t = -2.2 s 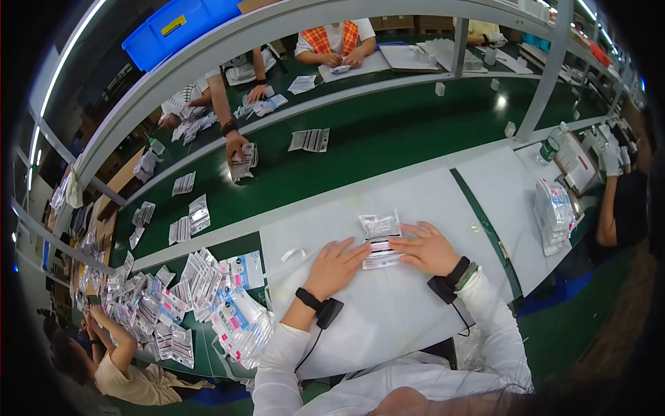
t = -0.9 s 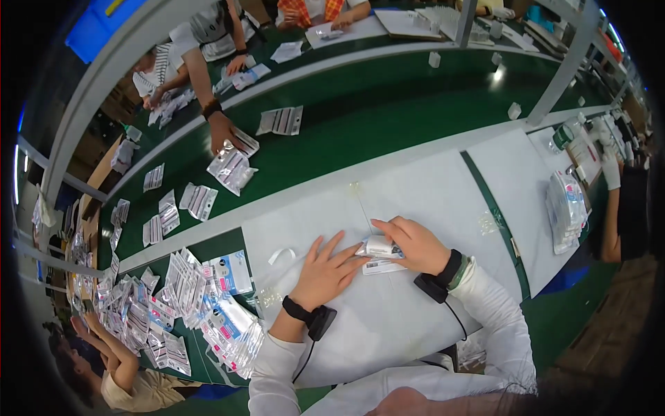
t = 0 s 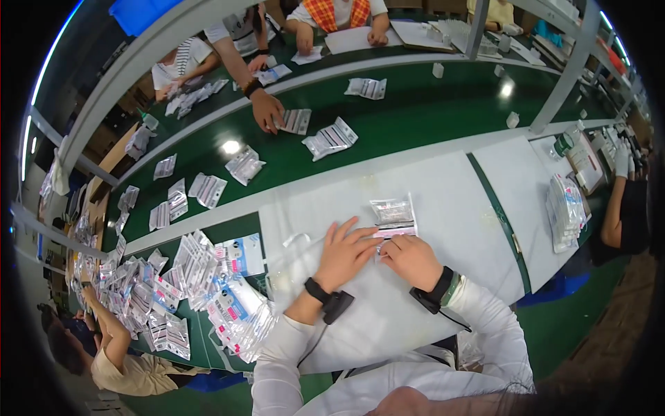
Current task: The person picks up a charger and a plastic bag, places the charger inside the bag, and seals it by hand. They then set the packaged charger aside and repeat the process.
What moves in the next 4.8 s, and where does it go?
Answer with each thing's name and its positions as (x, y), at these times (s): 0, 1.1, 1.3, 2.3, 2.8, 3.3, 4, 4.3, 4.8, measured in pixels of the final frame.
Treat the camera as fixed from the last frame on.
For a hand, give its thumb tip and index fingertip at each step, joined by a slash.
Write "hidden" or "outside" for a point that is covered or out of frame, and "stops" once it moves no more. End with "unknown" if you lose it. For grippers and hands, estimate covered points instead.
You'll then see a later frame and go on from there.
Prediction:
printed plastic bag with charger inside: (395, 227) (391, 235) (398, 231) (408, 224) (399, 220) (357, 127) stops
printed plastic bag: (247, 323) (247, 323) (247, 323) (247, 323) (247, 323) (247, 323) (261, 305) (258, 312) (376, 233)
left hand: (370, 253)/(381, 240) (373, 251)/(381, 238) (373, 250)/(381, 236) (368, 250)/(380, 232) (375, 248)/(379, 229) (365, 237)/(368, 229) (259, 304)/(249, 291) (251, 305)/(244, 296) (356, 220)/(352, 215)
right hand: (384, 261)/(388, 252) (408, 254)/(412, 250) (507, 253)/(506, 256) (431, 234)/(413, 229) (417, 240)/(410, 219) (427, 224)/(418, 218) (392, 170)/(389, 141) (399, 208)/(397, 185) (395, 219)/(386, 196)

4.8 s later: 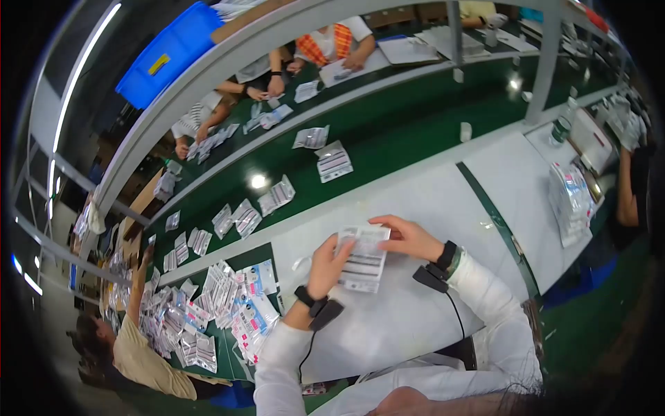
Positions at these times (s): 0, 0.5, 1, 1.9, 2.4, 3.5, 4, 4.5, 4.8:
printed plastic bag: (363, 258) (390, 244) (392, 244) (399, 244) (397, 242) (397, 235) stops
white cube charger: (465, 132) (465, 132) (465, 132) (452, 146) (419, 207) (408, 267) (402, 277) (399, 259) (400, 249)
left hand: (346, 247)/(344, 243) (397, 263)/(397, 241) (393, 284)/(396, 274) (400, 254)/(402, 244) (391, 252)/(397, 239) (401, 255)/(404, 241) (398, 249)/(400, 242) (399, 248)/(402, 241) (403, 249)/(407, 238)
right hand: (383, 243)/(374, 222) (399, 225)/(394, 209) (403, 261)/(380, 232) (456, 145)/(446, 137) (425, 212)/(418, 192) (425, 270)/(413, 241) (421, 281)/(404, 245) (415, 267)/(408, 247) (411, 253)/(412, 233)

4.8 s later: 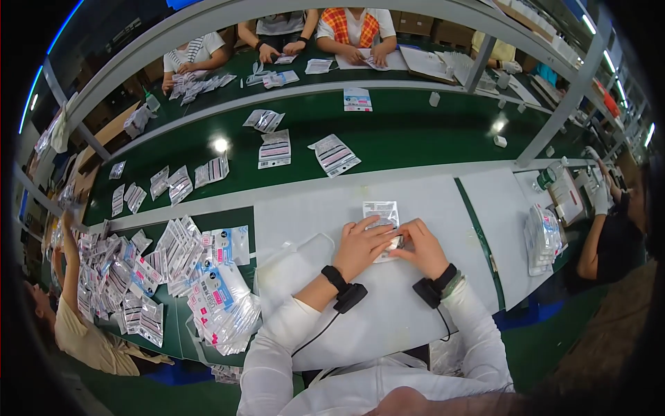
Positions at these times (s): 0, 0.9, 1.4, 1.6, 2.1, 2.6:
left hand: (387, 244)/(393, 234) (368, 227)/(369, 221) (346, 256)/(362, 244) (343, 256)/(359, 244) (344, 261)/(367, 254) (346, 264)/(367, 255)
right hand: (394, 250)/(400, 231) (386, 249)/(382, 240) (397, 262)/(390, 244) (402, 258)/(395, 242) (373, 263)/(377, 257) (383, 270)/(387, 263)

